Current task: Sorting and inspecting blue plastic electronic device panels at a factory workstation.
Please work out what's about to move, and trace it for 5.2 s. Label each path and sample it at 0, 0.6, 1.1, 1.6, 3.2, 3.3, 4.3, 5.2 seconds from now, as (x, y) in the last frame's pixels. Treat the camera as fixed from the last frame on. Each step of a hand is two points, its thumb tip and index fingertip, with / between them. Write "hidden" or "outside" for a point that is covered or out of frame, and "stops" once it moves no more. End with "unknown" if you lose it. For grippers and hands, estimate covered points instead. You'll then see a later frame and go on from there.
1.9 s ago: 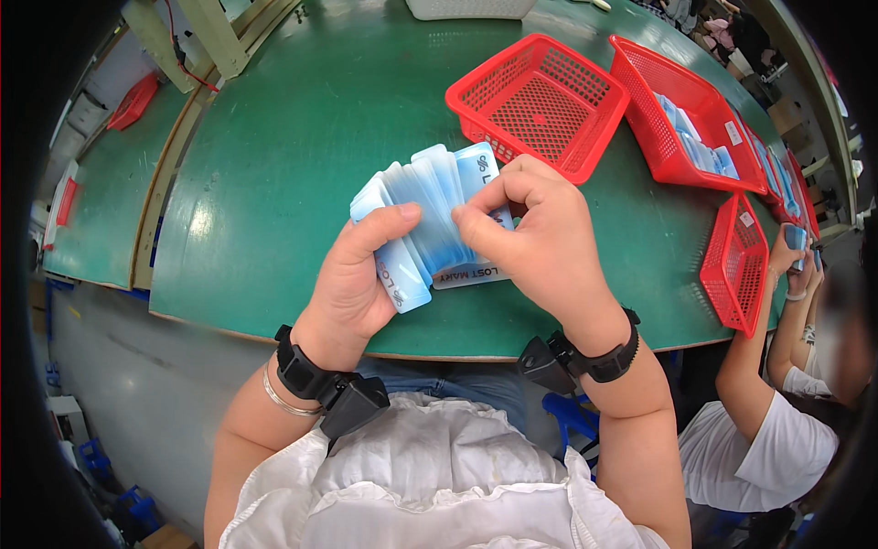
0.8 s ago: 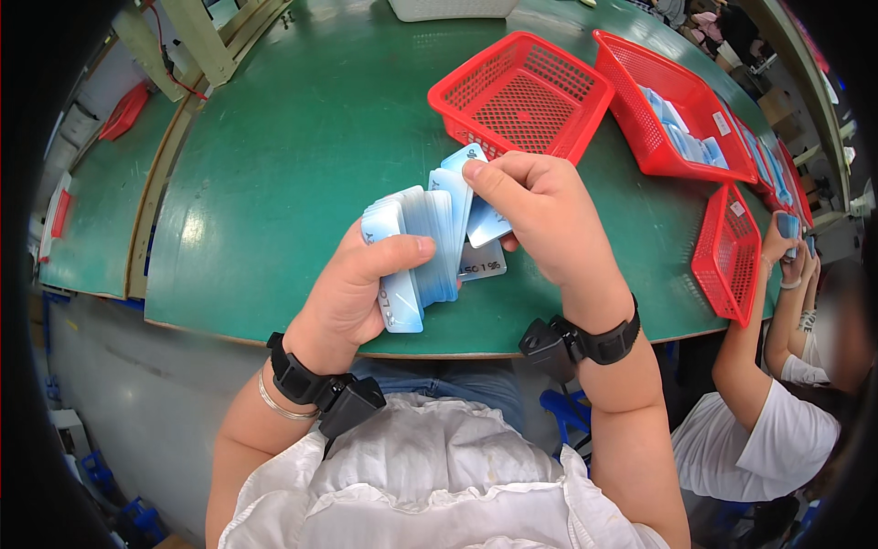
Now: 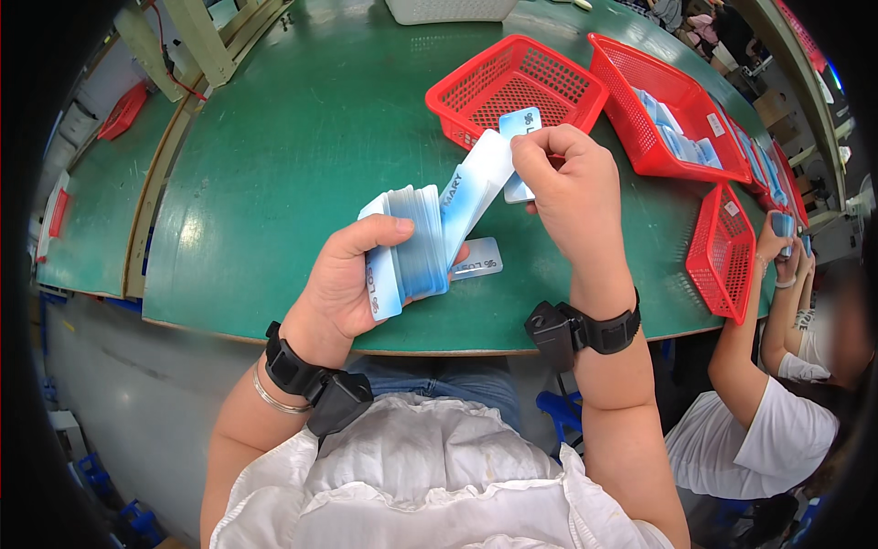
stack of blue plastic panels: (407, 247) (383, 252) (390, 267) (375, 254) (361, 244) (359, 246) (342, 229) (307, 233)
small bunch of blue and white panels: (502, 165) (462, 209) (469, 226) (469, 211) (427, 223) (418, 226) hidden hidden
left hand: (401, 221)/(437, 204) (350, 210)/(424, 203) (347, 225)/(435, 227) (345, 219)/(417, 203) (318, 201)/(398, 181) (318, 202)/(400, 183) (335, 202)/(347, 176) (358, 284)/(313, 177)
right hand: (517, 146)/(516, 162) (486, 157)/(474, 174) (489, 174)/(486, 194) (503, 179)/(501, 199) (455, 217)/(434, 215) (452, 217)/(432, 214) (407, 285)/(383, 218) (344, 316)/(300, 164)

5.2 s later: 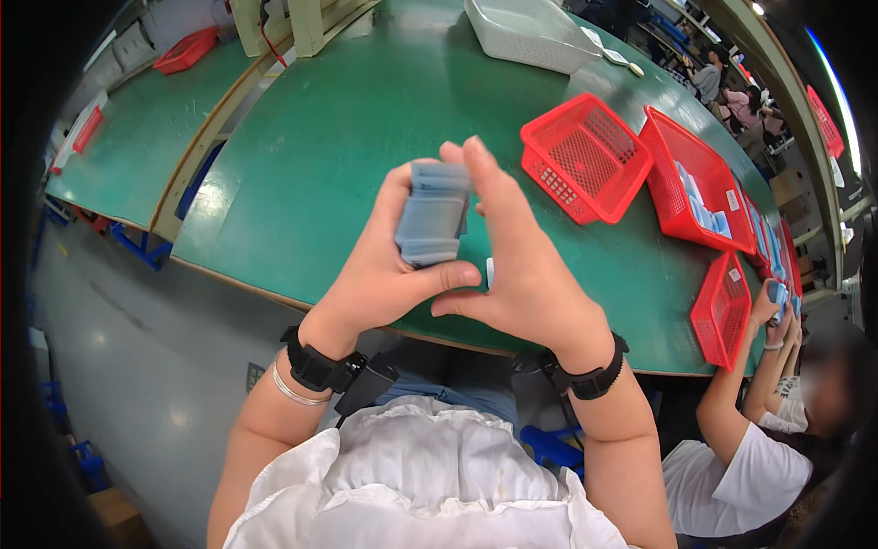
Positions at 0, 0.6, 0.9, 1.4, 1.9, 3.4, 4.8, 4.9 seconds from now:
stack of blue plastic panels: (434, 213) (437, 235) (441, 236) (404, 245) (415, 235) (423, 220) (465, 243) (463, 241)
left hand: (474, 267)/(438, 167) (462, 282)/(439, 196) (458, 280)/(442, 200) (360, 245)/(421, 204) (427, 280)/(389, 178) (428, 219)/(447, 171) (495, 282)/(458, 204) (489, 274)/(459, 202)
right hand: (440, 295)/(460, 152) (440, 309)/(465, 174) (438, 293)/(461, 175) (413, 314)/(447, 193) (438, 296)/(442, 219) (427, 279)/(462, 187) (457, 268)/(453, 208) (458, 269)/(452, 209)

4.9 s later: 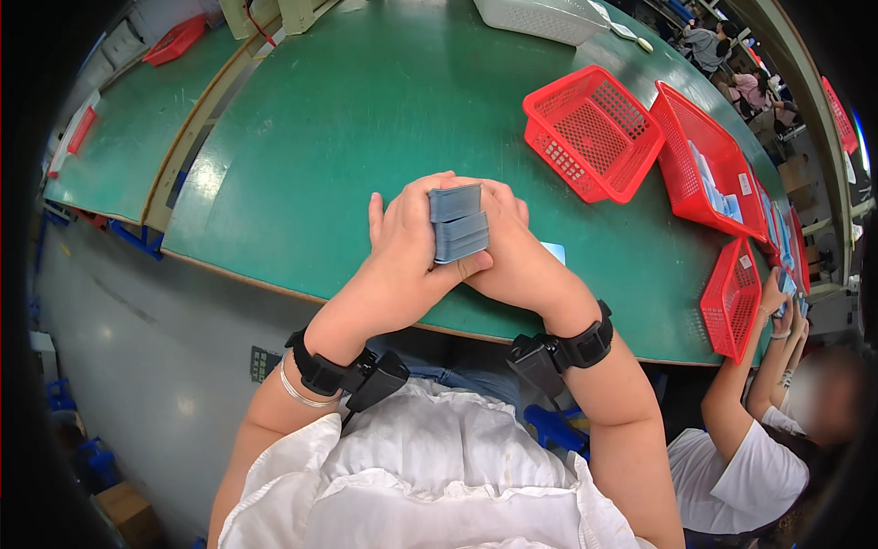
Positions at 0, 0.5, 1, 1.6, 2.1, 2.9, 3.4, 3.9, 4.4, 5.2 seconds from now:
stack of blue plastic panels: (458, 224) (460, 209) (462, 209) (566, 220) (520, 249) (473, 229) (459, 226) (392, 200) (392, 196) (414, 209)
left hand: (485, 260)/(453, 182) (479, 251)/(447, 174) (454, 249)/(444, 179) (558, 340)/(509, 193) (499, 171)/(475, 140) (434, 196)/(493, 209) (395, 166)/(497, 197) (316, 179)/(394, 162) (353, 173)/(399, 158) (376, 185)/(425, 171)
right hand: (454, 253)/(446, 190) (463, 275)/(464, 152) (430, 265)/(450, 168) (644, 195)/(511, 172) (586, 262)/(471, 183) (427, 276)/(485, 186) (513, 228)/(477, 179) (545, 286)/(579, 227) (547, 277)/(586, 229) (547, 288)/(572, 255)

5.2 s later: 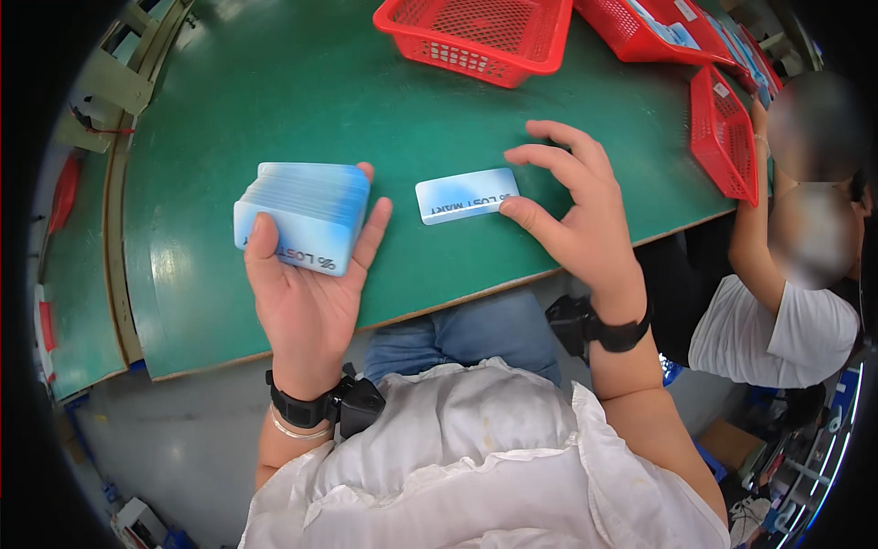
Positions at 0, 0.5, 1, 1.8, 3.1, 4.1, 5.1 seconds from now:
stack of blue plastic panels: (302, 213) (375, 218) (363, 196) (340, 184) (356, 181) stops
blue LOST MARY panel: hidden hidden (412, 210) (441, 200) (427, 202) (462, 197) hidden
left hand: (247, 219)/(292, 165) (343, 239)/(346, 177) (362, 206)/(338, 161) (333, 201)/(306, 163) (342, 189)/(330, 156) (359, 194)/(318, 156) (329, 196)/(315, 160)
right hand: (501, 211)/(512, 159) (403, 261)/(398, 167) (431, 187)/(435, 150) (466, 166)/(464, 163) (476, 178)/(469, 156) (488, 180)/(505, 146) (496, 169)/(491, 154)

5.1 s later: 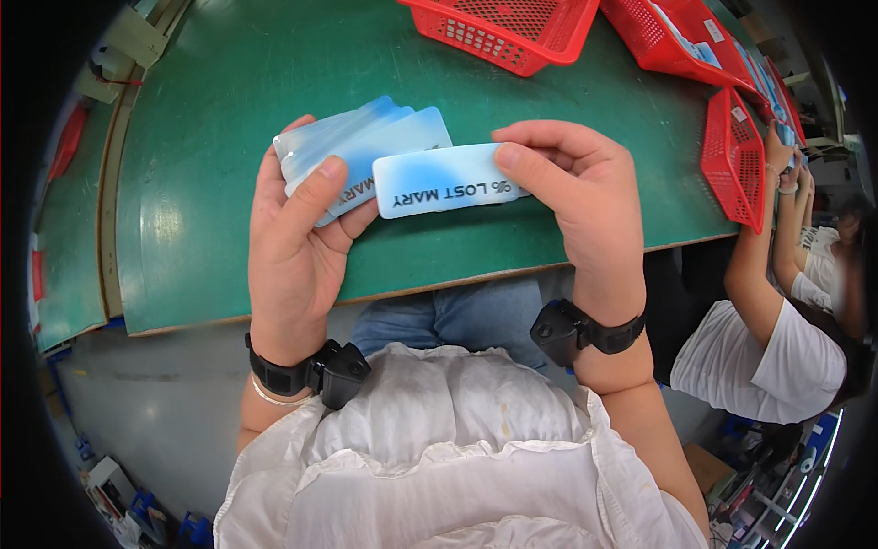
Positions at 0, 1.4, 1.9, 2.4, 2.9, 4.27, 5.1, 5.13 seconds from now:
stack of blue plastic panels: (354, 154) (342, 149) (336, 145) (331, 148) (341, 141) (354, 138) (307, 177) (311, 177)
blue LOST MARY panel: hidden hidden hidden hidden (415, 178) (428, 181) (451, 190) (452, 191)
left hand: (323, 158)/(316, 122) (362, 165)/(317, 121) (355, 159)/(311, 120) (347, 161)/(307, 123) (361, 143)/(315, 117) (350, 129)/(327, 119) (284, 173)/(277, 144) (288, 178)/(283, 146)
right hand: (503, 151)/(499, 136) (497, 148)/(498, 136) (508, 147)/(502, 138) (507, 148)/(499, 144) (458, 188)/(464, 157) (498, 167)/(479, 155) (502, 182)/(509, 166) (500, 183)/(507, 164)

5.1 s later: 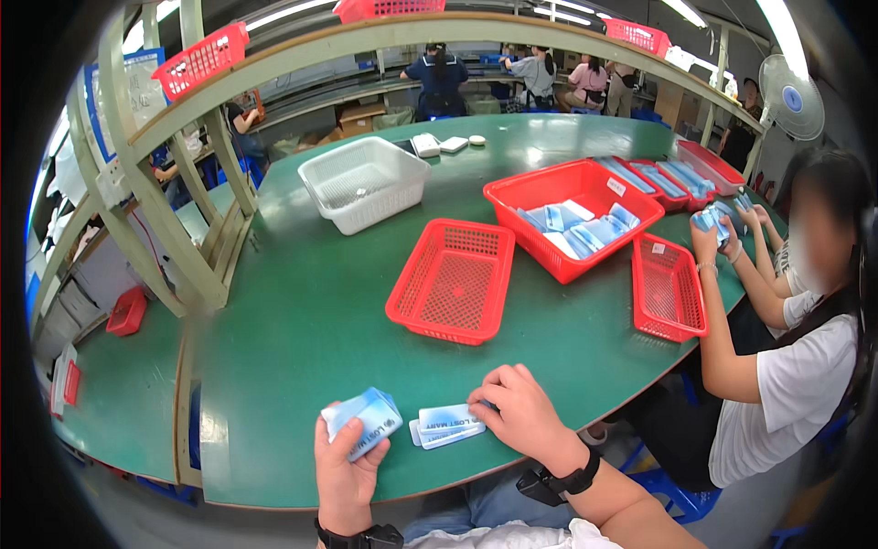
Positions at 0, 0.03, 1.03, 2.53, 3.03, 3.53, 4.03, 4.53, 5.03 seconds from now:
stack of blue plastic panels: (364, 420) (366, 420) (442, 448) (412, 430) (391, 399) (391, 400) (388, 397) (395, 399) (378, 396)
blue LOST MARY panel: hidden hidden hidden hidden hidden (433, 406) (435, 410) (444, 419) (466, 411)
left hand: (351, 418)/(342, 400) (354, 420)/(346, 402) (415, 459)/(446, 425) (412, 427)/(415, 399) (406, 411)/(378, 383) (383, 401)/(382, 385) (392, 402)/(375, 385) (404, 404)/(381, 384) (376, 395)/(362, 380)
right hand: (478, 408)/(479, 398) (477, 409)/(478, 397) (417, 454)/(413, 445) (414, 430)/(410, 409) (424, 397)/(435, 384) (448, 379)/(459, 379) (449, 383)/(461, 384) (434, 388)/(448, 400) (473, 398)/(480, 387)

